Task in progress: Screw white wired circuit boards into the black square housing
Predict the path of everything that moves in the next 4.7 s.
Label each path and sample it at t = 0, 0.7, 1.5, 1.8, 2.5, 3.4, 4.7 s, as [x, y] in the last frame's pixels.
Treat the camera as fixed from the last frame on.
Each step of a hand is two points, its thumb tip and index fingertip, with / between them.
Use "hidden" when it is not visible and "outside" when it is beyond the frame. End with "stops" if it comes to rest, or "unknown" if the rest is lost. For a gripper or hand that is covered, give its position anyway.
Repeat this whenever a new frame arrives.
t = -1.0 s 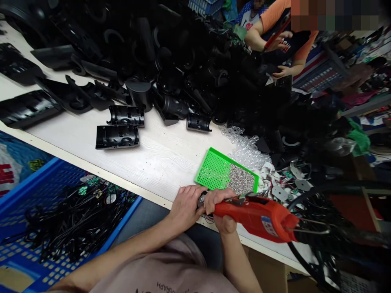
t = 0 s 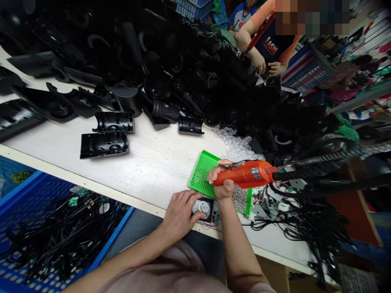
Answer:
orange electric screwdriver: [244, 174] [283, 225] [265, 230] [250, 229] [269, 144] stops
black square housing: [202, 209] [201, 206] [200, 206] [206, 209] [198, 204] [191, 201] [204, 203]
white wired circuit board: [202, 208] [202, 207] [201, 207] [204, 212] [203, 209] [207, 210] [256, 233]
left hand: [204, 213]/[202, 196] [203, 211]/[204, 199] [202, 211]/[204, 200] [208, 221]/[205, 203] [197, 225]/[200, 199] [199, 214]/[207, 197] [234, 243]/[236, 210]
right hand: [227, 180]/[219, 164] [270, 242]/[241, 195] [241, 233]/[226, 216] [241, 238]/[224, 220] [200, 209]/[199, 203] [208, 213]/[210, 208] [257, 230]/[246, 220]

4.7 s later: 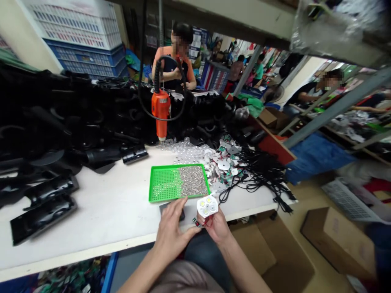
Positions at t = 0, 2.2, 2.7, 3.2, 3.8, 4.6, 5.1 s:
clear plastic lens: hidden hidden hidden [176, 226] [171, 216] [164, 214] [164, 214]
right hand: [205, 204]/[200, 202] [188, 171]/[185, 173] unknown

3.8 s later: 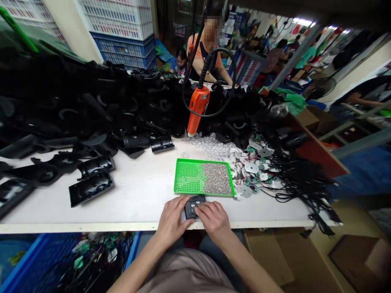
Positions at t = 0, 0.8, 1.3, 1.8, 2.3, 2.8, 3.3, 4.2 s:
white wired circuit board: hidden hidden hidden [258, 188] [252, 182] [261, 187] [255, 200] [229, 217]
right hand: [201, 213]/[193, 209] [286, 178]/[277, 170] [315, 164]/[305, 160] [385, 154]/[366, 152] outside/[370, 160] outside outside [259, 218]/[243, 194]

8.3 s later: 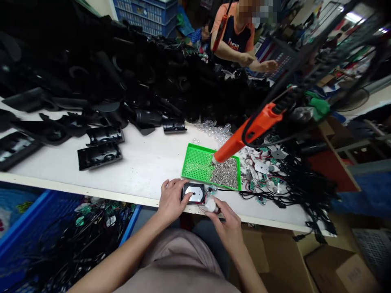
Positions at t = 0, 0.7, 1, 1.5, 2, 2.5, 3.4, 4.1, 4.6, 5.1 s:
orange electric screwdriver: [250, 132] [250, 132] [250, 132] [250, 132] [269, 127] [237, 142] [246, 157] [225, 170] [237, 143] [225, 145]
left hand: [190, 192]/[189, 182] [184, 191]/[188, 181] [182, 190]/[188, 182] [183, 192]/[186, 178] [194, 194]/[196, 186] [193, 194]/[194, 183] [194, 194]/[195, 185] [194, 194]/[196, 186] [193, 195]/[189, 182] [193, 196]/[187, 183]
right hand: [209, 208]/[210, 197] [195, 195]/[193, 192] [193, 195]/[192, 191] [219, 162]/[243, 141] [234, 145]/[239, 133] [231, 155]/[219, 143] [251, 177]/[226, 151] [216, 187]/[204, 182] [234, 157]/[221, 141] [219, 156]/[210, 147]

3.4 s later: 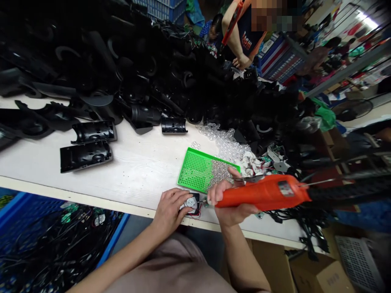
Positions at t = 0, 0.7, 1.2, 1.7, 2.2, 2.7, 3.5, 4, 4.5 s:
orange electric screwdriver: [263, 193] [233, 202] [249, 166] [233, 163] [226, 202] [207, 209] [233, 163] [250, 168] [220, 212]
left hand: [191, 206]/[193, 195] [191, 206]/[193, 197] [190, 206]/[186, 192] stops
right hand: [263, 212]/[232, 170] [219, 216]/[204, 202] [243, 180]/[227, 155] [223, 171]/[213, 157] [230, 219]/[207, 178] [198, 220]/[188, 202] [227, 172]/[214, 160] [240, 179]/[223, 155] [217, 230]/[196, 207]

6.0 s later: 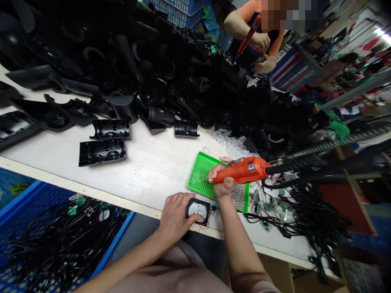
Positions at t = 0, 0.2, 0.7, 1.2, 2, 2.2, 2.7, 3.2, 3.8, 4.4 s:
orange electric screwdriver: [241, 171] [240, 169] [272, 222] [265, 221] [247, 226] [254, 203] [259, 149] stops
white wired circuit board: [197, 212] [197, 211] [198, 210] [198, 210] [197, 209] [198, 210] [197, 211] [232, 213] [220, 234] outside
left hand: [200, 214]/[195, 197] [200, 214]/[195, 196] [200, 214]/[196, 197] [200, 215]/[196, 197] [199, 212]/[197, 199] [201, 215]/[197, 196] [196, 222]/[196, 197] [193, 221]/[197, 196] [234, 264]/[232, 230] unknown
right hand: [228, 180]/[218, 166] [233, 178]/[226, 157] [265, 244]/[242, 197] [254, 244]/[232, 196] [230, 232]/[214, 215] [255, 236]/[228, 196] [198, 212]/[197, 205] [235, 212]/[230, 204] [267, 223]/[259, 212] [201, 287]/[201, 292]

